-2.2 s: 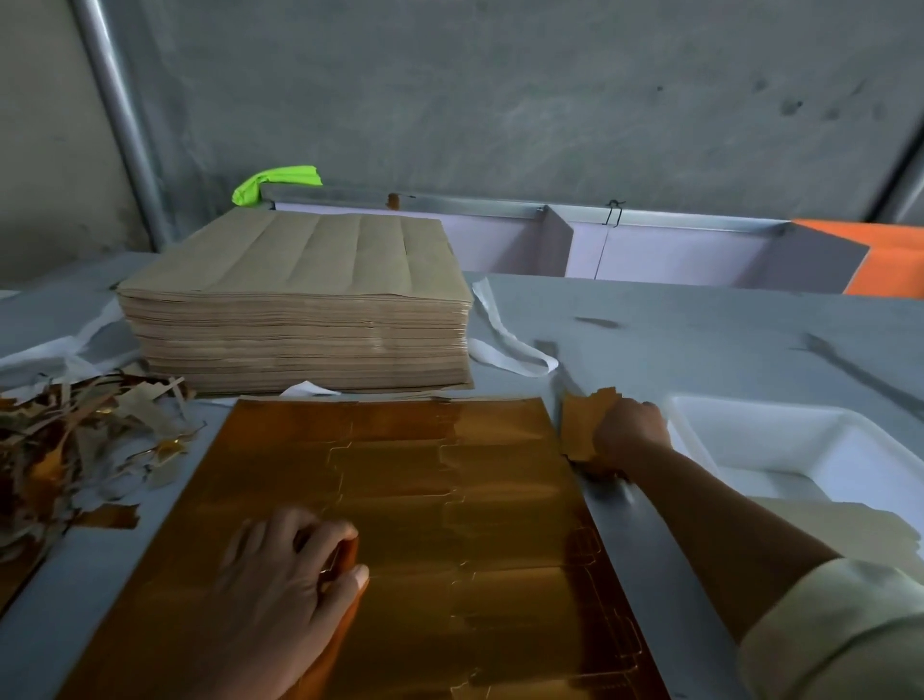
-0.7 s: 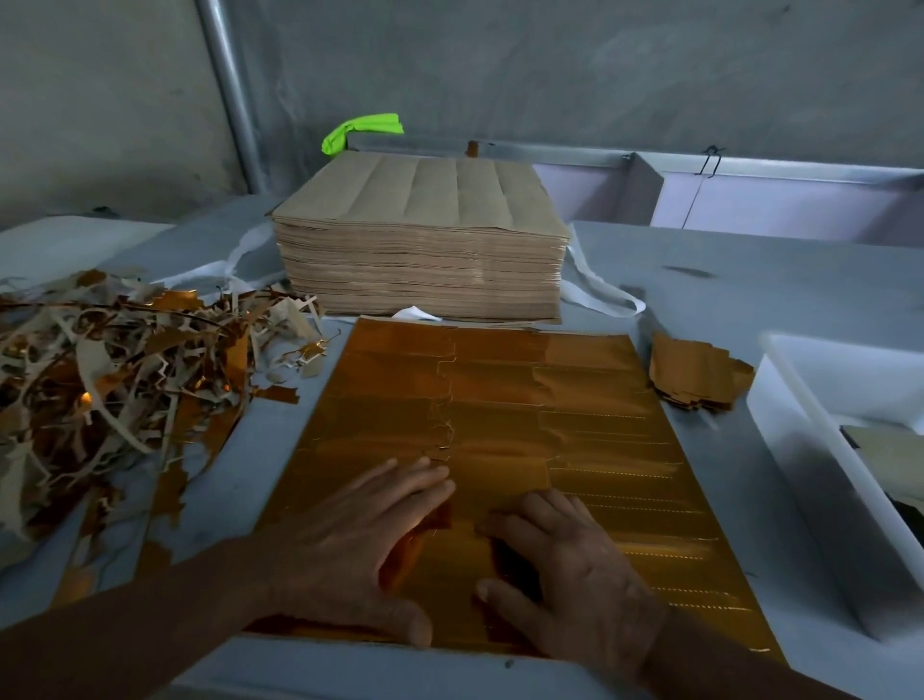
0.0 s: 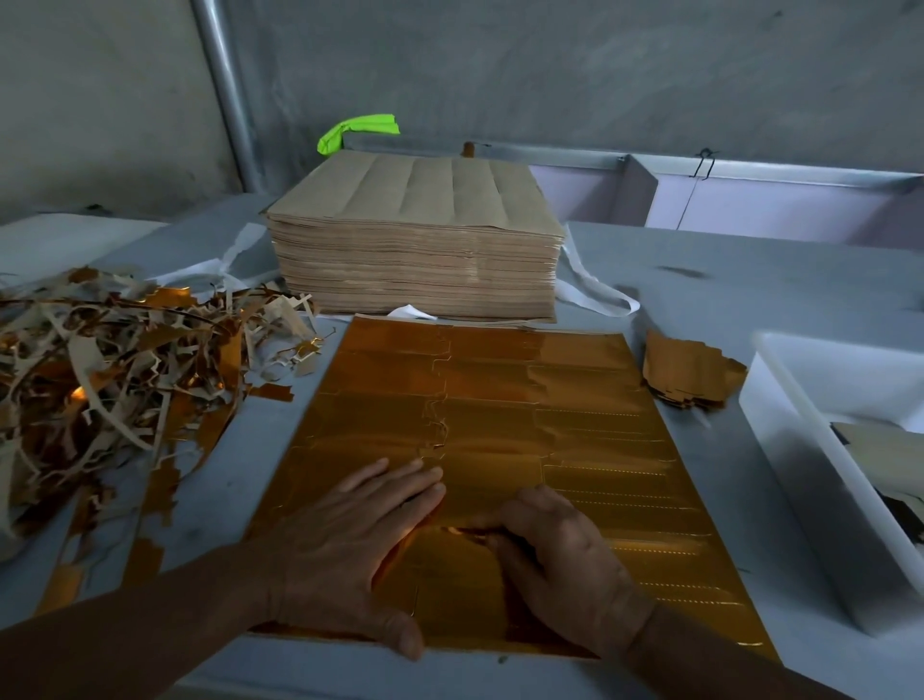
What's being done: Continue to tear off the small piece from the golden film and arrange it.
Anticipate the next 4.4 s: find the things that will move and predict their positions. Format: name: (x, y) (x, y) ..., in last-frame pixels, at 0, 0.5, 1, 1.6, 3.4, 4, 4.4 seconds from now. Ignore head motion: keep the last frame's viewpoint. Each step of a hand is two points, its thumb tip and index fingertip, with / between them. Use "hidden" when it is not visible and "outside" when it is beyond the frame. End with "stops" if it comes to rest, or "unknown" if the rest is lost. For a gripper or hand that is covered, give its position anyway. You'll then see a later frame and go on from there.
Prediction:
small gold die-cut piece: (484, 577) (491, 562) (511, 490) (557, 412) (699, 369) stops
right hand: (490, 534)/(462, 513) (524, 509)/(504, 501) (558, 461)/(551, 465) (604, 399)/(595, 406) unknown

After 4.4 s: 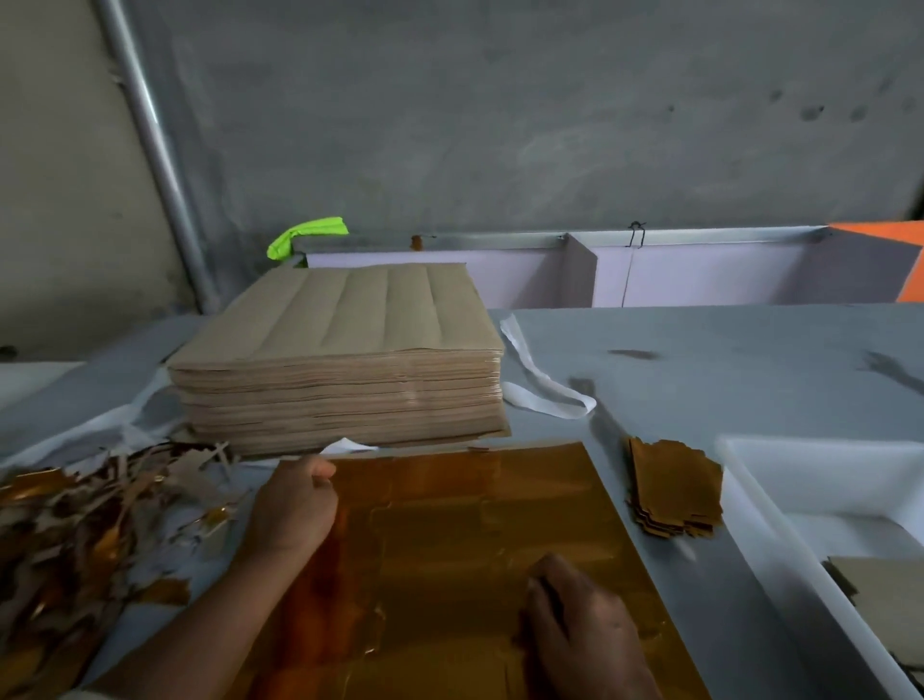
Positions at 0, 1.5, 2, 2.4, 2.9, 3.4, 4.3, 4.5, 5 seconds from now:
thin gold waste strip: hidden hidden hidden hidden (385, 480) (391, 477) (447, 492) (457, 533) (441, 546)
left hand: (321, 479)/(334, 464) (326, 495)/(318, 468) (330, 498)/(320, 465) (331, 499)/(319, 466) (330, 501)/(318, 468) (332, 496)/(322, 465) (332, 499)/(323, 468) (333, 500)/(323, 467) (302, 499)/(306, 473)
right hand: (525, 567)/(524, 584) (363, 516)/(365, 502) (367, 503)/(365, 510) (386, 492)/(383, 507) (423, 482)/(415, 494) (451, 478)/(442, 489) (551, 501)/(541, 506) (540, 506)/(533, 507) (307, 675)/(366, 607)

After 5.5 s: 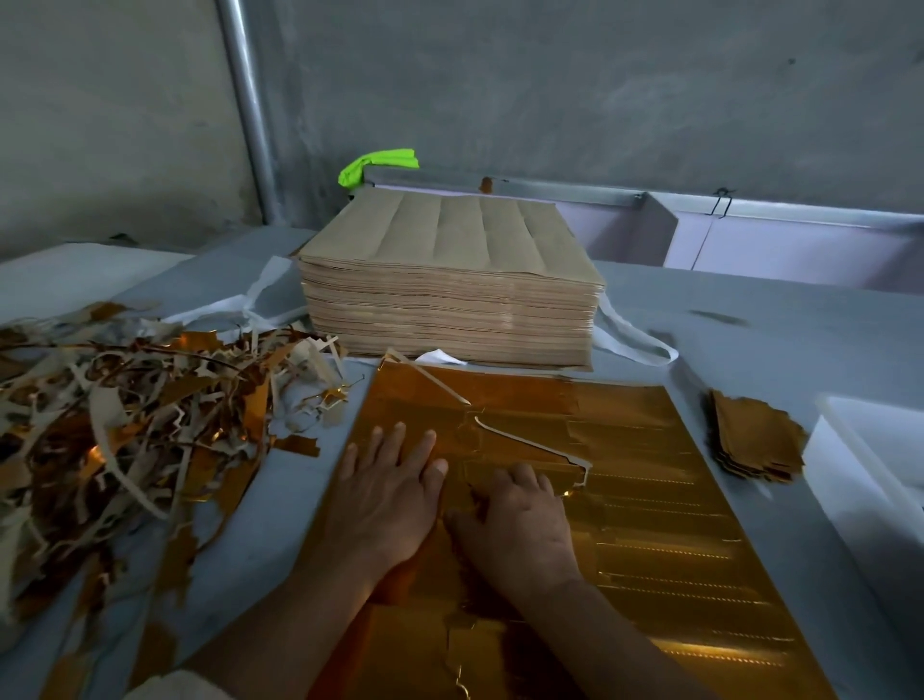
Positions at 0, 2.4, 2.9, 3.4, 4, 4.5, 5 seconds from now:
left hand: (440, 456)/(429, 419) (445, 463)/(428, 421) (447, 462)/(429, 420) (446, 462)/(430, 421) (446, 462)/(429, 420) (446, 462)/(427, 419) (441, 446)/(413, 393)

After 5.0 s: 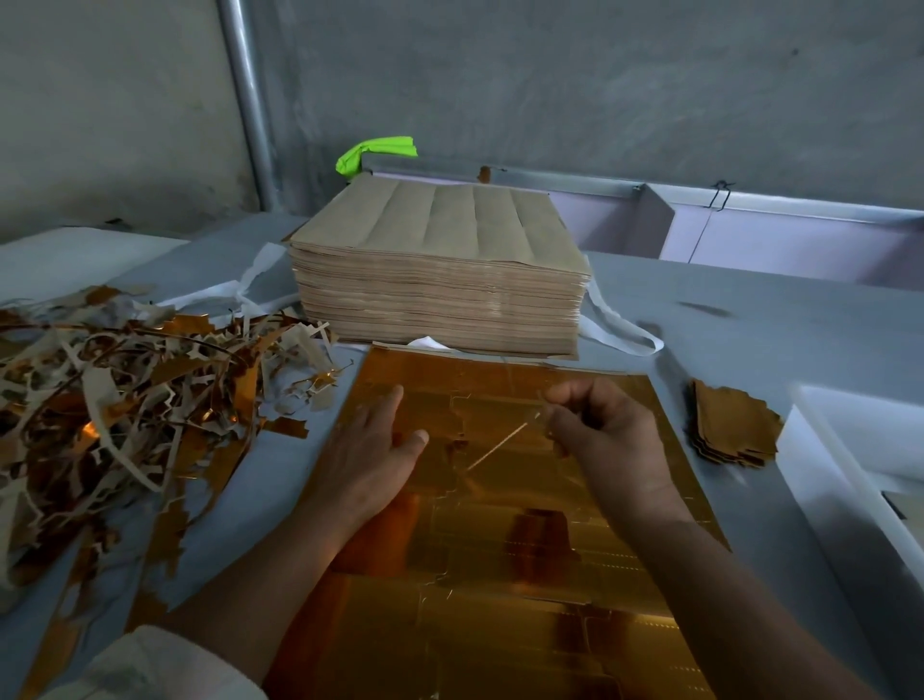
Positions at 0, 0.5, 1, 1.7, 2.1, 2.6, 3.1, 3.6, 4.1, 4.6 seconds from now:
thin gold waste strip: (504, 440) (416, 493) (333, 404) hidden hidden hidden hidden hidden hidden hidden
left hand: (425, 429)/(399, 377) (486, 427)/(484, 439) (314, 401)/(311, 405) (425, 454)/(418, 404) (365, 435)/(348, 393) (372, 401)/(369, 365) (375, 382)/(381, 364) (423, 390)/(371, 355) (424, 390)/(367, 350) (425, 390)/(364, 344)
right hand: (543, 409)/(545, 401) (455, 368)/(456, 365) (419, 478)/(419, 454) (421, 480)/(421, 461) (421, 482)/(420, 458) (419, 478)/(420, 457) (420, 476)/(419, 459) (421, 465)/(422, 449) (444, 380)/(480, 376) (444, 369)/(473, 369)

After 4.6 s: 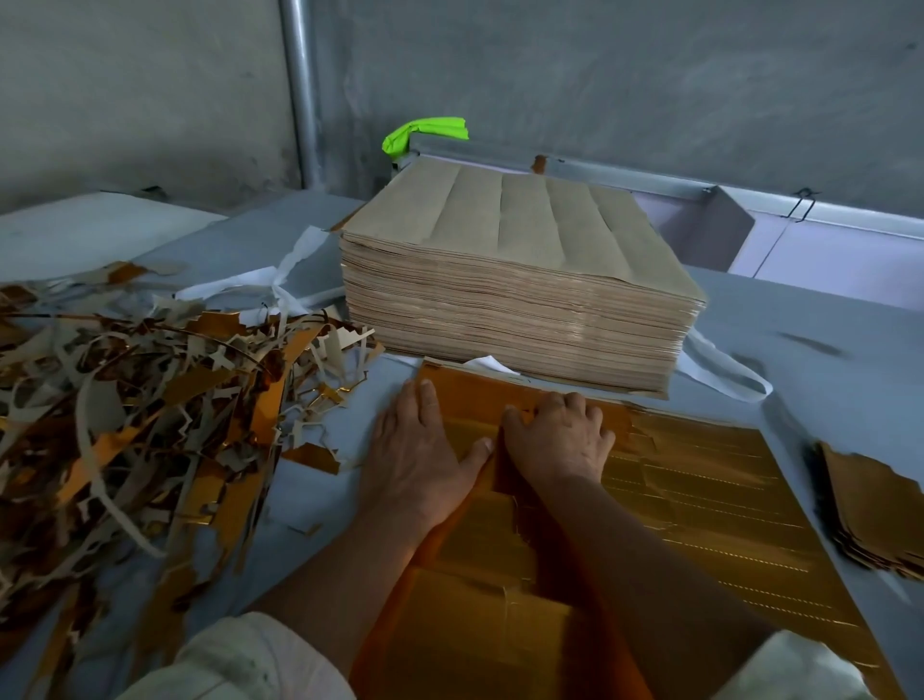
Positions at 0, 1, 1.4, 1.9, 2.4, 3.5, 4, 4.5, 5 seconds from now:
small gold die-cut piece: (471, 394) (472, 392) (471, 387) (468, 388) (474, 393) (476, 396) (479, 395) (499, 403) (501, 398)
left hand: (490, 429)/(419, 363) (488, 428)/(418, 364) (488, 425)/(411, 366) (487, 432)/(400, 378) (488, 432)/(402, 382) (495, 430)/(426, 350) (496, 430)/(427, 358) stops
right hand: (512, 401)/(543, 401) (532, 389)/(526, 386) (527, 380)/(524, 380) (524, 380)/(521, 383) (527, 396)/(531, 381) (529, 388)/(532, 380) (534, 383)/(539, 376) (552, 397)/(559, 383) (561, 406)/(548, 386)

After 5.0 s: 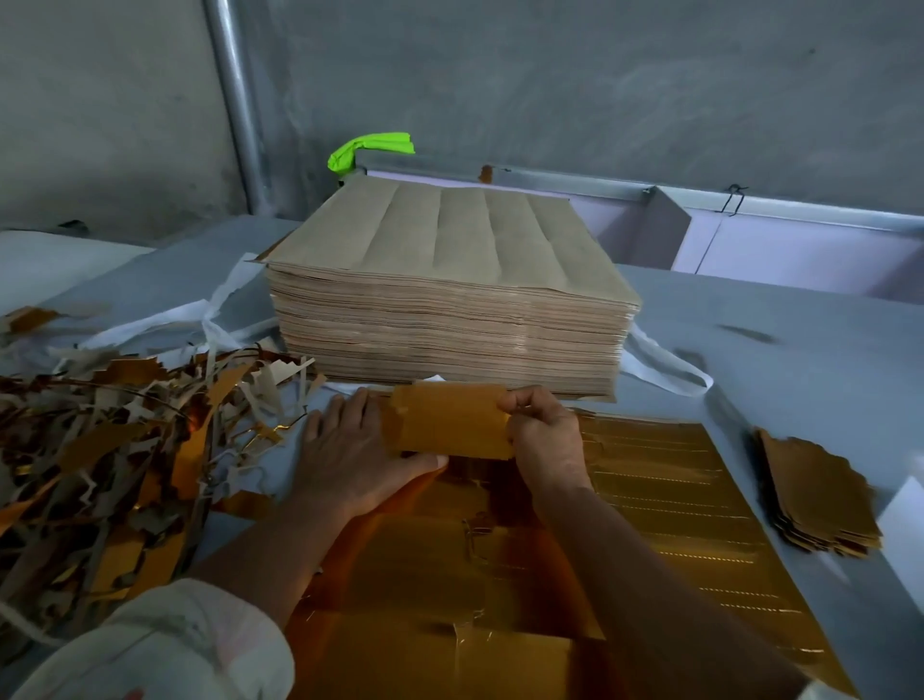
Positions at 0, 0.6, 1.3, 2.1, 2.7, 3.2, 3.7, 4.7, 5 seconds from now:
small gold die-cut piece: (449, 420) (540, 431) (665, 476) (835, 458) (812, 470) (812, 473) (809, 463) (800, 479) (800, 479)
left hand: (445, 454)/(375, 385) (413, 428)/(407, 361) (598, 483)/(605, 476) (445, 461)/(428, 430) (447, 481)/(401, 444) (447, 481)/(402, 442) (427, 496)/(353, 437) (458, 540)/(340, 437) (455, 535)/(338, 436)
right hand: (510, 422)/(493, 404) (591, 460)/(587, 432) (692, 459)/(689, 443) (857, 465)/(853, 440) (813, 519)/(831, 463) (807, 525)/(817, 481) (766, 487)/(773, 473) (406, 485)/(444, 442) (397, 481)/(439, 437)

